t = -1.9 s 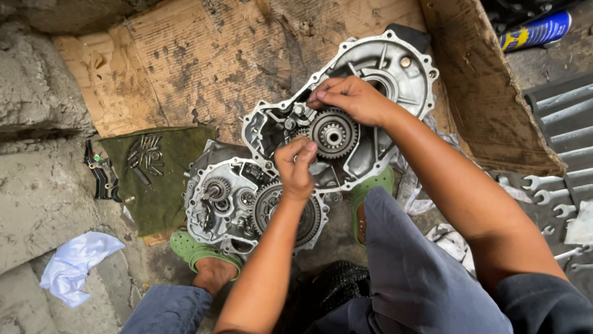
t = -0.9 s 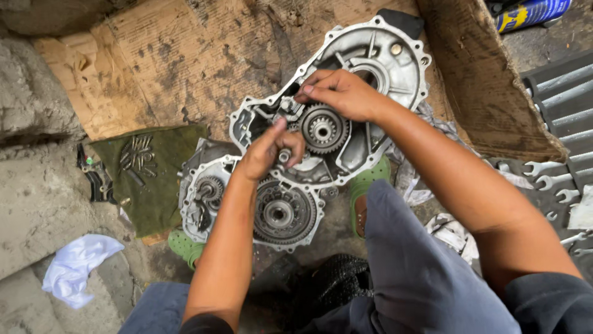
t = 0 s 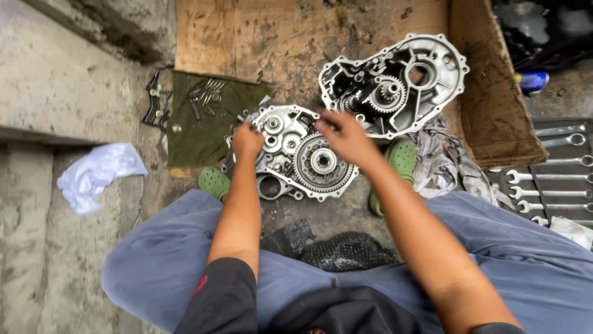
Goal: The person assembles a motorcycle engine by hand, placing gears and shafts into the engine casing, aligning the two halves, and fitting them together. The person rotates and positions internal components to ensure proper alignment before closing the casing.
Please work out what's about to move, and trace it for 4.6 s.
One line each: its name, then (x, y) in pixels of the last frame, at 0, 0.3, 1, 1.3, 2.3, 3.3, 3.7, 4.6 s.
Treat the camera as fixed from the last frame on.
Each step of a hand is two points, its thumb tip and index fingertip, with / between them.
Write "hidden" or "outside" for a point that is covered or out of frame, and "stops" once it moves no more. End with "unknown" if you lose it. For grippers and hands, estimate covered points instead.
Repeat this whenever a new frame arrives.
small steel gear with hub: (272, 124) (272, 124) (276, 127) (275, 125) (292, 93) (351, 106) (326, 116) (356, 117)
smooth steel shaft: (272, 122) (272, 122) (279, 123) (276, 120) (297, 93) (385, 98) (415, 95) (411, 84)
left hand: (260, 130)/(255, 124) (261, 133)/(258, 133) (281, 132)/(278, 130) (282, 134)/(279, 131) (295, 88)/(293, 78) (327, 103)/(335, 88) (312, 106)/(314, 97) (353, 128)/(339, 117)
right hand: (318, 126)/(317, 114) (301, 145)/(304, 138) (285, 129)/(287, 120) (286, 127)/(287, 119) (311, 98)/(313, 92) (396, 89)/(394, 87) (421, 90)/(419, 88) (408, 88)/(409, 89)

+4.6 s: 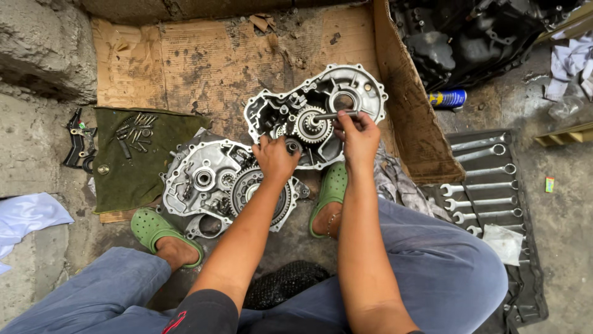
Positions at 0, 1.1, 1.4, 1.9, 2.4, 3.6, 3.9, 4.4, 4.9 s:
small steel gear with hub: (292, 147) (302, 149) (302, 147) (307, 146) (308, 145) (304, 145) stops
smooth steel shaft: (335, 115) (320, 138) (320, 142) (319, 147) (314, 145) (318, 141) (304, 140) stops
left hand: (298, 152)/(284, 142) (292, 148)/(291, 148) (294, 146)/(294, 148) (298, 148)/(298, 150) (299, 147)/(300, 149) (295, 143)/(290, 142) (294, 150)/(288, 149) stops
right hand: (342, 113)/(344, 114) (311, 142)/(315, 137) (313, 147)/(318, 141) (311, 152)/(315, 143) (309, 150)/(312, 141) (308, 133)/(308, 136) (298, 135)/(297, 137) (299, 139)/(297, 138) (300, 141)/(298, 139)

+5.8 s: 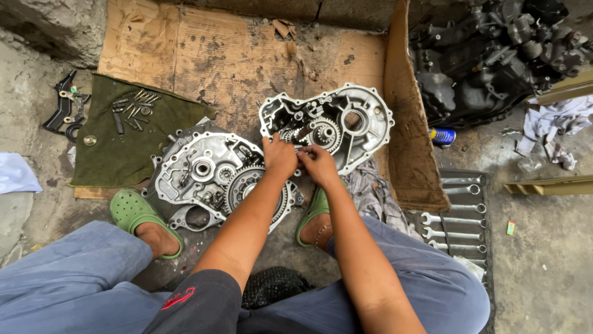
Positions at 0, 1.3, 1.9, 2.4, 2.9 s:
small steel gear with hub: (298, 150) (315, 157) (304, 153) (305, 155) (318, 149)
left hand: (294, 155)/(289, 154) (314, 151)/(313, 150) (299, 157)/(292, 152) (296, 155)/(292, 154) (316, 134)/(303, 141)
right hand: (298, 151)/(298, 150) (325, 155)/(324, 154) (305, 149)/(302, 147) (311, 152)/(307, 150) (329, 132)/(326, 133)

